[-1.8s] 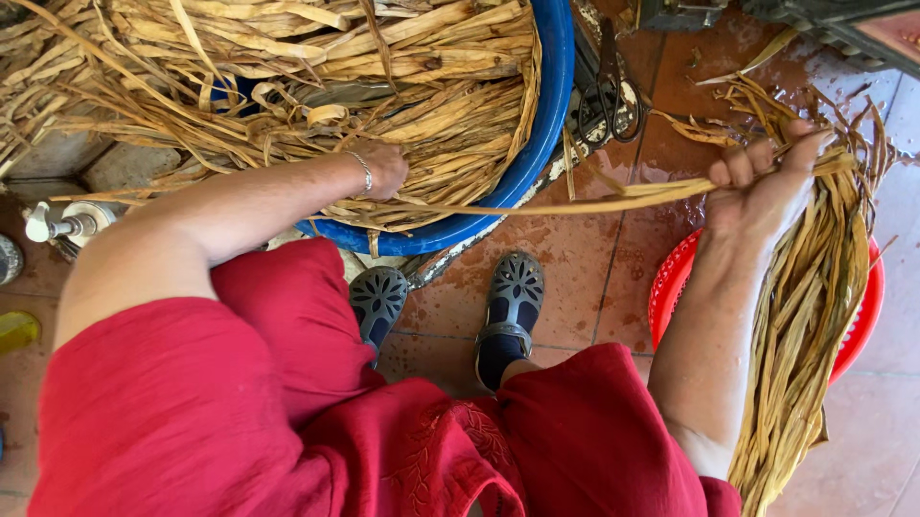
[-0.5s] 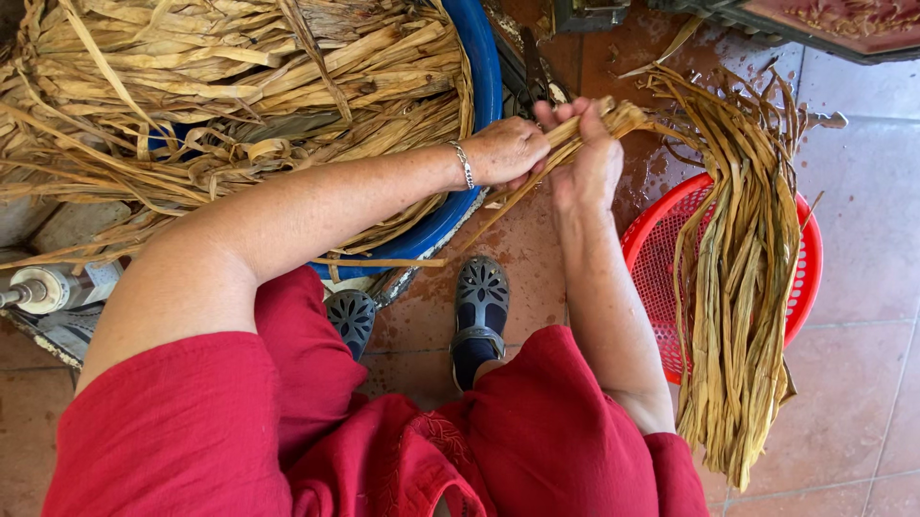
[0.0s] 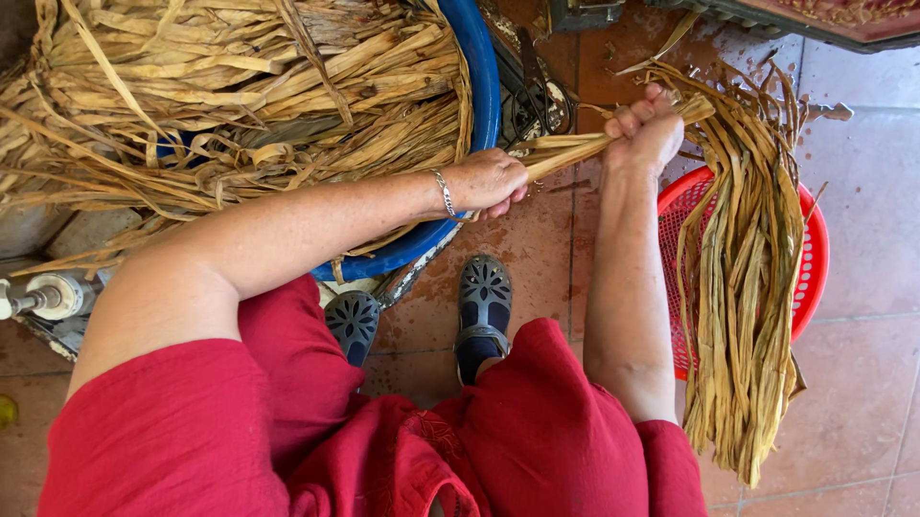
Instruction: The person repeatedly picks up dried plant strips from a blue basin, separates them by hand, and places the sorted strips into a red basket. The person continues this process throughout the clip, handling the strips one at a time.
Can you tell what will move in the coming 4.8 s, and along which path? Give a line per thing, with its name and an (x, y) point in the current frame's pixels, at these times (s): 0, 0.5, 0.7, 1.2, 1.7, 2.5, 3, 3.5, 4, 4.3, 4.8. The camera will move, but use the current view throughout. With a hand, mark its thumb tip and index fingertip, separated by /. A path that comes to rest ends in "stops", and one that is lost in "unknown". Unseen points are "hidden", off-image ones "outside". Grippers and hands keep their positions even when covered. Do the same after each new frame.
bundle of dried plant strips: (578, 149) (631, 166) (636, 169) (630, 182) (608, 181) (583, 192) (573, 200) (547, 170) (551, 160) (547, 161) (562, 135)
left hand: (525, 169)/(512, 198) (473, 203)/(458, 226) (454, 206)/(439, 228) (384, 246)/(367, 254) (350, 173)/(339, 181) (264, 124)/(247, 121) (381, 178)/(378, 171) (461, 146)/(475, 132) (542, 128)/(535, 134) (562, 108)/(552, 136) (546, 136)/(535, 164)
right hand: (661, 94)/(646, 87) (762, 142)/(759, 122) (793, 147)/(788, 127) (766, 136)/(751, 127) (665, 93)/(663, 98) (618, 107)/(595, 115) (600, 124)/(581, 131) (572, 106)/(563, 90) (570, 103)/(564, 95) (577, 98)/(544, 89) (604, 85)/(583, 88)

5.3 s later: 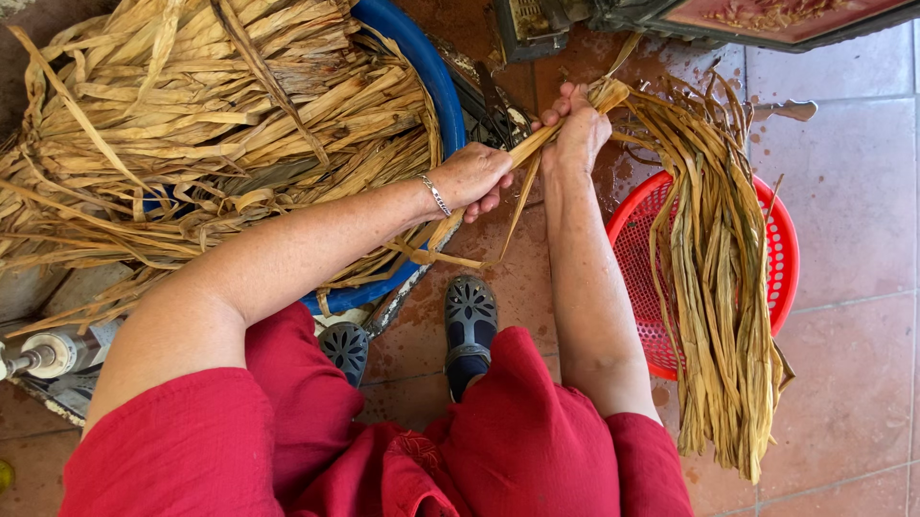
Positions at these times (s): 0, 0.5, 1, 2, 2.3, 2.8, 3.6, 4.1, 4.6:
bundle of dried plant strips: (532, 145) (595, 160) (618, 159) (673, 204) (550, 211) (523, 183) (548, 160) (624, 164) (560, 186)
left hand: (506, 159)/(501, 187) (459, 215)/(451, 235) (429, 225)/(419, 249) (375, 205)/(386, 183) (411, 166)/(419, 146) (481, 163)/(485, 156) (470, 186)/(461, 213) (427, 211)/(414, 230) (371, 203)/(377, 172)
right hand: (586, 85)/(568, 88) (706, 120)/(696, 115) (765, 117)/(752, 112) (775, 104)/(742, 110) (540, 137)/(546, 124) (526, 121)/(529, 123) (625, 110)/(613, 111) (767, 135)/(751, 131) (587, 117)/(580, 113)

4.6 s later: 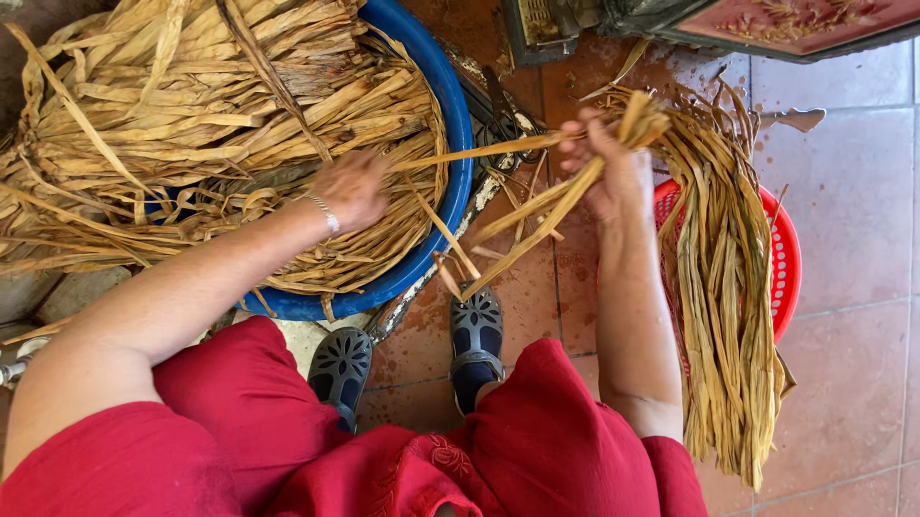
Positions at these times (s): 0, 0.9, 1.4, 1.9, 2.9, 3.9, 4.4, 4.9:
bundle of dried plant strips: (568, 190) (517, 209) (498, 210) (558, 216) (505, 206) (562, 192) (600, 183) (518, 208)
left hand: (376, 206)/(382, 174) (485, 186)/(481, 189) (492, 176)/(485, 194) (359, 169)/(367, 152) (492, 172)/(496, 179) (370, 180)/(373, 172) (355, 177)/(345, 186) (381, 152)/(387, 152)
right hand: (596, 120)/(589, 116) (540, 134)/(537, 139) (508, 144)/(503, 150) (600, 138)/(570, 145) (511, 143)/(499, 144) unknown

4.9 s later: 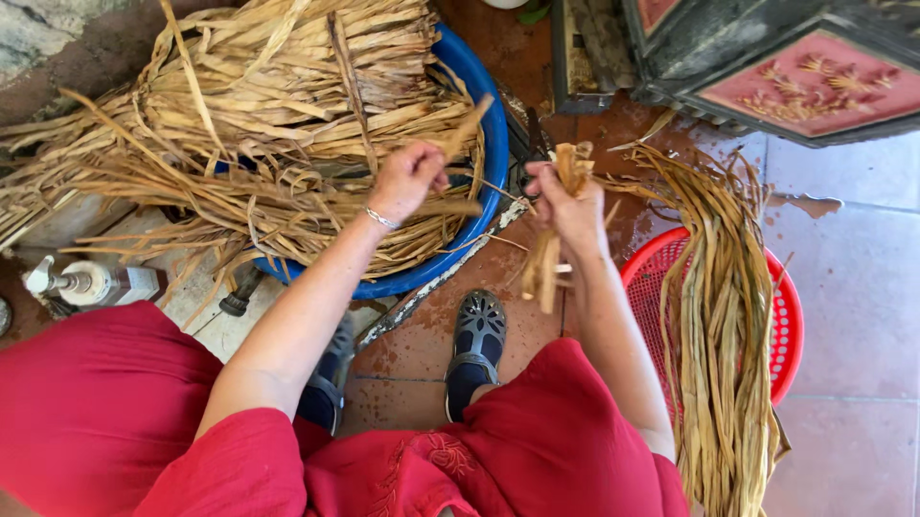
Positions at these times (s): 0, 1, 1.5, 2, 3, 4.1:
bundle of dried plant strips: (553, 230) (548, 222) (579, 187) (590, 189) (645, 182) (570, 223)
left hand: (442, 162)/(446, 163) (561, 190)/(550, 215) (560, 200)/(551, 224) (543, 223)/(537, 245) (458, 256)/(457, 267) (513, 178)/(518, 189)
right hand: (544, 172)/(532, 170) (586, 164)/(568, 167) (626, 155)/(613, 152) (658, 160)/(649, 153) (771, 157)/(760, 155) (604, 148)/(591, 148)

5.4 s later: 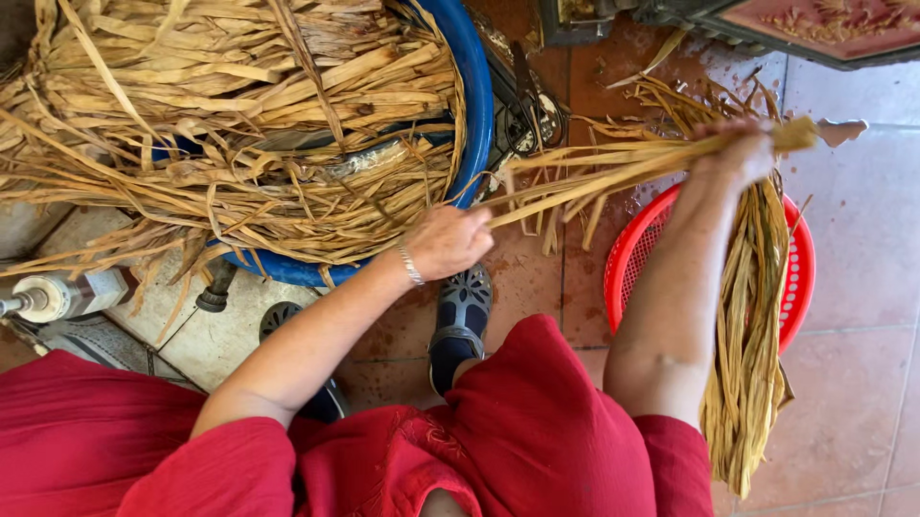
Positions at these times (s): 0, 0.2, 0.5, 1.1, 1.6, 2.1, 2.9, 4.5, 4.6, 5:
bundle of dried plant strips: (640, 164) (673, 164) (693, 174) (671, 168) (555, 201) (564, 200) (667, 176) hidden (702, 157) (665, 159)
left hand: (478, 234)/(470, 240) (437, 240)/(432, 246) (379, 236)/(374, 240) (411, 191)/(413, 186) (465, 149)/(464, 150) (554, 157)/(552, 179) (445, 230)/(441, 233) (307, 139)/(317, 136) (253, 80)/(258, 77) (36, 63)/(94, 91)
right hand: (776, 131)/(761, 129) (830, 135)/(816, 130) (872, 115)/(856, 121) (773, 97)/(774, 92) (549, 127)/(564, 107) (584, 124)/(583, 125) (761, 120)/(759, 120) unknown

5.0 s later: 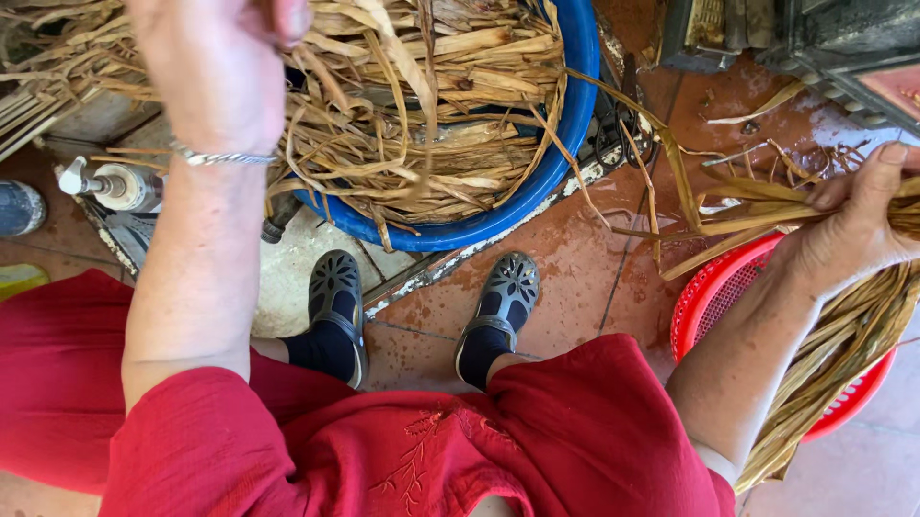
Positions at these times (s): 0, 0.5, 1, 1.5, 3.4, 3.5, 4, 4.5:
bundle of dried plant strips: (776, 208) (728, 198) (637, 217) (623, 205) (688, 31) (601, 10) hidden hidden
left hand: outside/(265, 1) (342, 133)/(339, 94) (523, 160)/(514, 162) (631, 164)/(613, 184) (627, 165)/(644, 71) (535, 107)/(535, 67) (398, 184)/(419, 146) (409, 198)/(420, 174)
right hand: (888, 148)/(888, 161) (789, 125)/(795, 127) (644, 159)/(639, 160) (669, 148)/(660, 144) unknown

